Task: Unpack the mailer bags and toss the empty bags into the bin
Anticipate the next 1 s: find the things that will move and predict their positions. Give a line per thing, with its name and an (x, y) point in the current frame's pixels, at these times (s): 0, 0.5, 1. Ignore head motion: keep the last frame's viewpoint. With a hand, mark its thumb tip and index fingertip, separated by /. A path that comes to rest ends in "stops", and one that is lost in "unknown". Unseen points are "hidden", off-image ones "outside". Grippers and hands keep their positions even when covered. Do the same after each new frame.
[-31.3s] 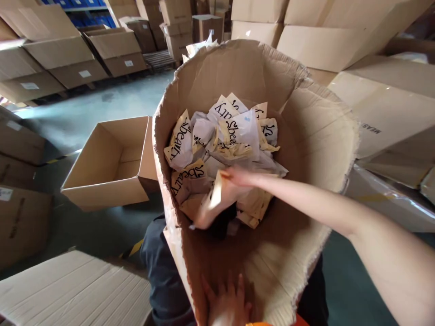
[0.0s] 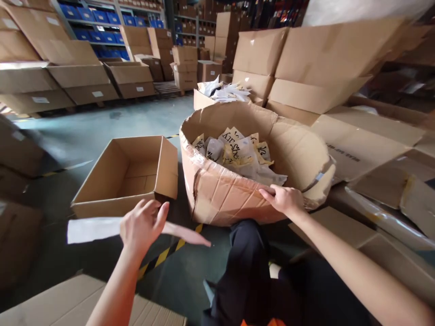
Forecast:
large worn round cardboard bin: (251, 165) (260, 164) (255, 164)
white and yellow mailer bag: (136, 230) (162, 198) (201, 220)
left hand: (166, 205)/(160, 208) (159, 182)/(141, 202) (166, 180)/(160, 192)
right hand: (259, 191)/(272, 195) (255, 187)/(266, 190) (255, 191)/(263, 193)

